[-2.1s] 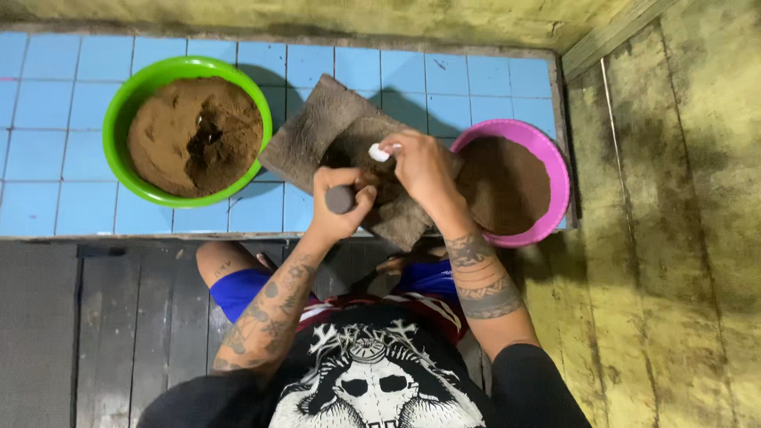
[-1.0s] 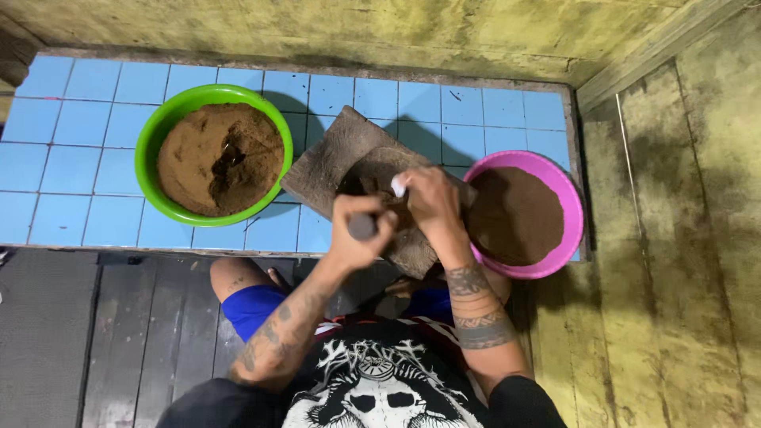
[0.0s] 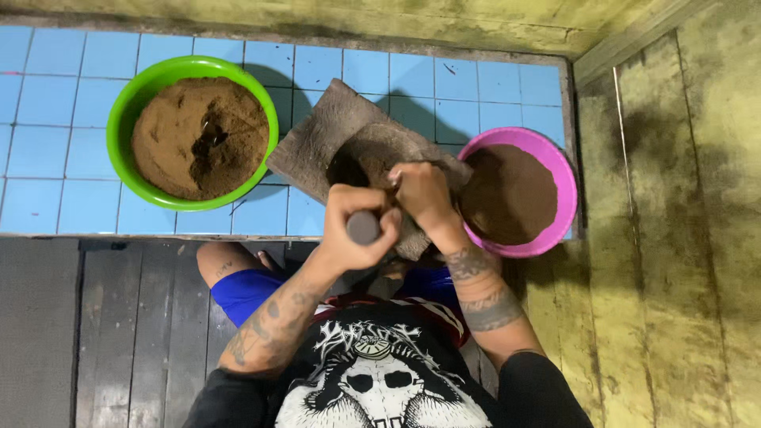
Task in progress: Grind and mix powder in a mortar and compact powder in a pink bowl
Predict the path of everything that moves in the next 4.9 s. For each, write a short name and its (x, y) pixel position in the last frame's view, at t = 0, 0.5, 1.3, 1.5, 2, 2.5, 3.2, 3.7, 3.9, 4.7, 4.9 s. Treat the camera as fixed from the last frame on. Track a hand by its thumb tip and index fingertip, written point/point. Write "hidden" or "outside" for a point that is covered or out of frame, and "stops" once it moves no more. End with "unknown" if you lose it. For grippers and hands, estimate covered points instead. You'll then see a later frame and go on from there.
dark cylindrical pestle: (364, 226) (342, 246) (342, 217) (357, 234) (357, 219) (349, 223) (349, 243) (356, 231) (358, 221) (347, 220) (344, 216)
white plastic spoon: hidden hidden (376, 172) (383, 180) (393, 175) (377, 170) (376, 190) (387, 164) (392, 154) (392, 181) (364, 168)
left hand: (398, 217)/(379, 236) (377, 225)/(359, 250) (374, 202)/(361, 224) (388, 210)/(367, 240) (396, 208)/(372, 227) (382, 206)/(363, 227) (384, 222)/(364, 249) (390, 215)/(369, 241) (386, 205)/(371, 231) (379, 206)/(360, 231) (371, 205)/(359, 225)
right hand: (394, 181)/(385, 184) (372, 185)/(367, 191) (381, 162)/(366, 170) (389, 174)/(378, 181) (405, 170)/(386, 173) (382, 163)/(371, 168) (370, 187)/(359, 187) (400, 193)/(379, 190) (401, 159)/(390, 160) (403, 182)/(388, 175) (376, 163)/(363, 166)

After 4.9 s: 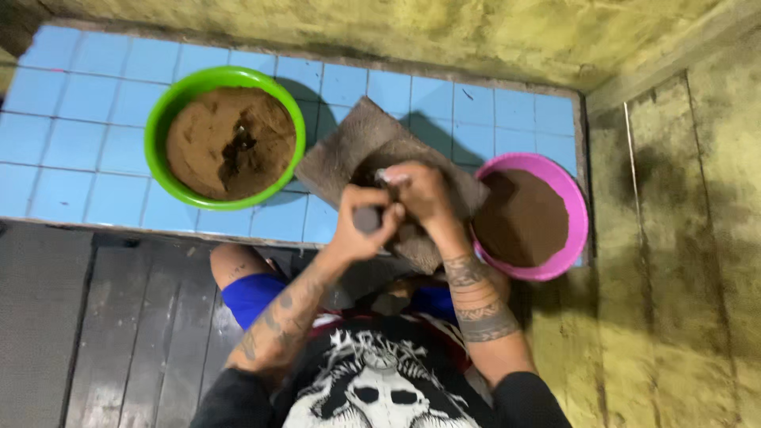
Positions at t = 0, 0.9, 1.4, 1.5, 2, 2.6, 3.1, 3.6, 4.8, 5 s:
dark cylindrical pestle: (367, 218) (374, 224) (357, 220) (347, 230) (361, 236) (375, 230) (367, 234) (366, 227) (366, 234) (371, 224)
white plastic spoon: (385, 176) hidden hidden hidden (393, 189) (406, 170) (393, 163) (410, 161) (407, 191) (404, 149)
left hand: (395, 210)/(381, 228) (406, 208)/(388, 233) (389, 201)/(378, 227) (388, 205)/(374, 234) (391, 217)/(374, 238) (409, 215)/(394, 235) (395, 214)/(379, 235) (401, 213)/(383, 233) (410, 212)/(384, 241) (404, 205)/(387, 229)
right hand: (398, 171)/(385, 174) (377, 165)/(377, 178) (407, 187)/(398, 185) (410, 192)/(399, 188) (390, 180)/(380, 192) (416, 166)/(405, 174) (395, 157)/(386, 168) (413, 153)/(405, 161) (405, 183)/(396, 188) (409, 142)/(399, 151)

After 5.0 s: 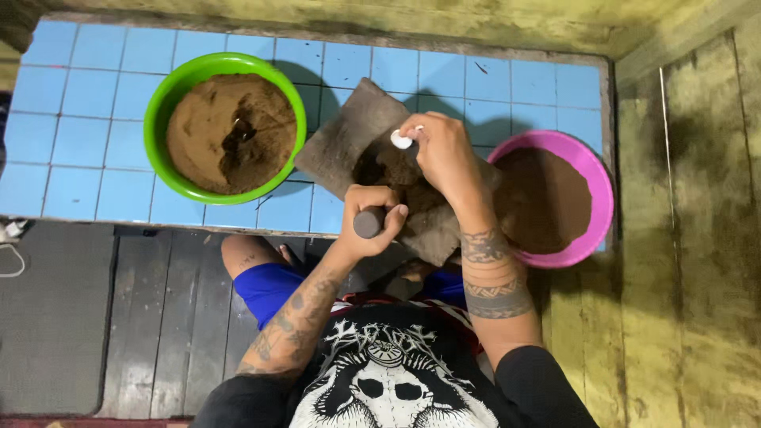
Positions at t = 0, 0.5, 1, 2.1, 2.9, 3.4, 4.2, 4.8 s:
dark cylindrical pestle: (369, 222) (382, 226) (376, 220) (370, 224) (372, 184) (376, 214) (378, 212) (366, 208)
white plastic spoon: (405, 137) (414, 144) (407, 145) (401, 168) (405, 165) (433, 187) (453, 212) (541, 196)
left hand: (403, 201)/(386, 227) (416, 206)/(395, 230) (412, 203)/(399, 227) (411, 209)/(392, 231) (408, 177)/(391, 199) (411, 201)/(391, 225) (414, 194)/(397, 220) (386, 199)/(364, 221)
right hand: (411, 128)/(401, 139) (423, 138)/(410, 147) (407, 130)/(400, 143) (392, 163)/(397, 175) (400, 145)/(398, 157) (439, 211)/(434, 207) (480, 206)/(472, 203) (542, 224)/(554, 213)

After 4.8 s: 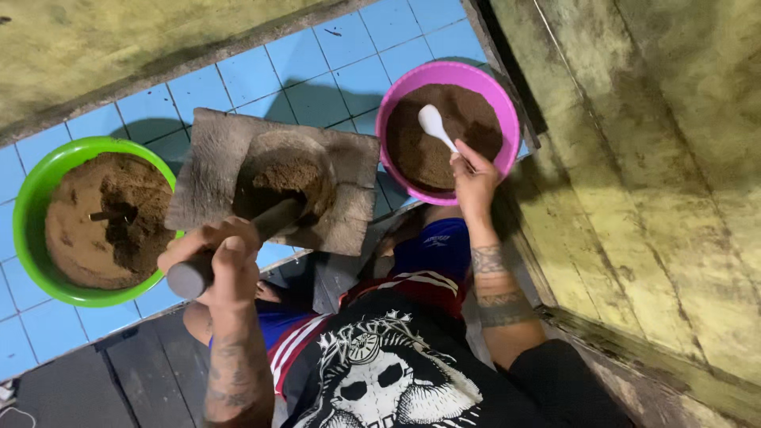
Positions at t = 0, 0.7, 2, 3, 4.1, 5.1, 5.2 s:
dark cylindrical pestle: (226, 251) (256, 229) (251, 232) (242, 241) (251, 233) (242, 241) (253, 235)
white plastic spoon: (441, 132) (450, 106) (472, 125) (440, 110) (421, 161) (464, 127) (502, 115)
left hand: (241, 233)/(235, 262) (282, 207)/(278, 234) (276, 205)/(274, 232) (263, 206)/(265, 237) (284, 208)/(285, 230) (277, 216)/(266, 245) (285, 212)/(278, 240)
right hand: (454, 158)/(460, 142) (456, 138)/(456, 118) (468, 146)/(469, 140) (449, 144)/(447, 129) (432, 183)/(436, 196) (473, 155)/(471, 144) (498, 152)/(508, 138)

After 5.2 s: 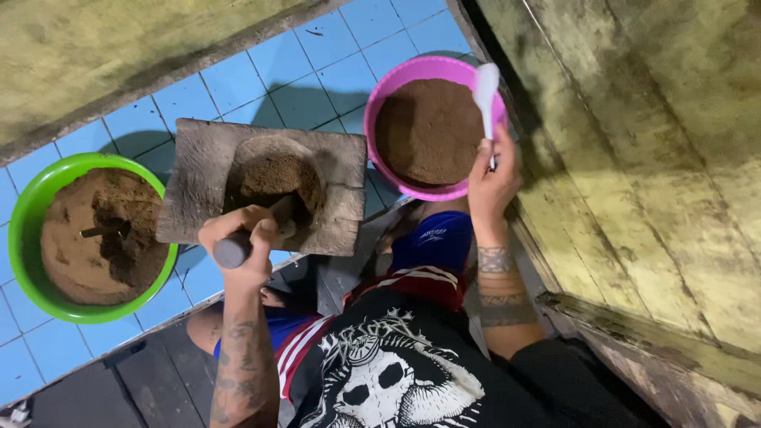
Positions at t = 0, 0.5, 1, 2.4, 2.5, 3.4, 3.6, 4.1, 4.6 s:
dark cylindrical pestle: (241, 243) (230, 230) (263, 251) (255, 269) (256, 270) (221, 268) (224, 270) (238, 268) (233, 256)
white plastic spoon: (486, 105) (476, 113) (439, 111) (260, 178) (261, 177) (257, 166) (263, 150) (251, 176) (263, 158)
left hand: (272, 217)/(267, 245) (263, 204)/(255, 236) (294, 228)/(285, 251) (268, 237)/(270, 259) (273, 241)/(272, 259) (241, 232)/(248, 261) (243, 233)/(247, 262) (252, 232)/(254, 260) (251, 225)/(251, 252)
right hand: (486, 141)/(495, 127) (474, 147)/(483, 130) (443, 136)/(442, 124) (257, 181)/(259, 179) (259, 181)/(258, 178) (255, 163)/(259, 157) (271, 147)/(267, 153) (259, 185)/(258, 178) (267, 154)/(268, 162)

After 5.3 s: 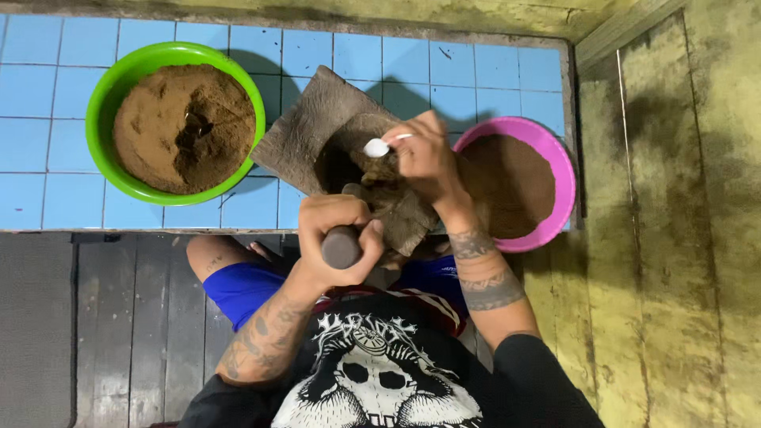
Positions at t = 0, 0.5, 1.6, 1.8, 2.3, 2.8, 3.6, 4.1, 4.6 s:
dark cylindrical pestle: (341, 246) (334, 224) (329, 209) (338, 243) (344, 237) (347, 214) (339, 248) (348, 237) (337, 224)
white plastic spoon: (384, 144) (381, 165) (405, 163) (380, 166) (377, 161) (376, 148) (365, 165) (373, 168) (374, 167)
left hand: (375, 218)/(355, 247) (369, 204)/(350, 229) (363, 190)/(348, 216) (376, 217)/(351, 244) (386, 225)/(359, 242) (377, 204)/(361, 223) (377, 228)/(351, 252) (389, 221)/(364, 241) (373, 212)/(355, 231)
right hand: (390, 138)/(388, 148) (385, 167)/(377, 170) (409, 153)/(407, 158) (382, 166)/(379, 168) (380, 155)/(372, 158) (382, 142)/(370, 146) (361, 165)/(352, 173) (365, 170)/(371, 171) (377, 161)/(370, 167)

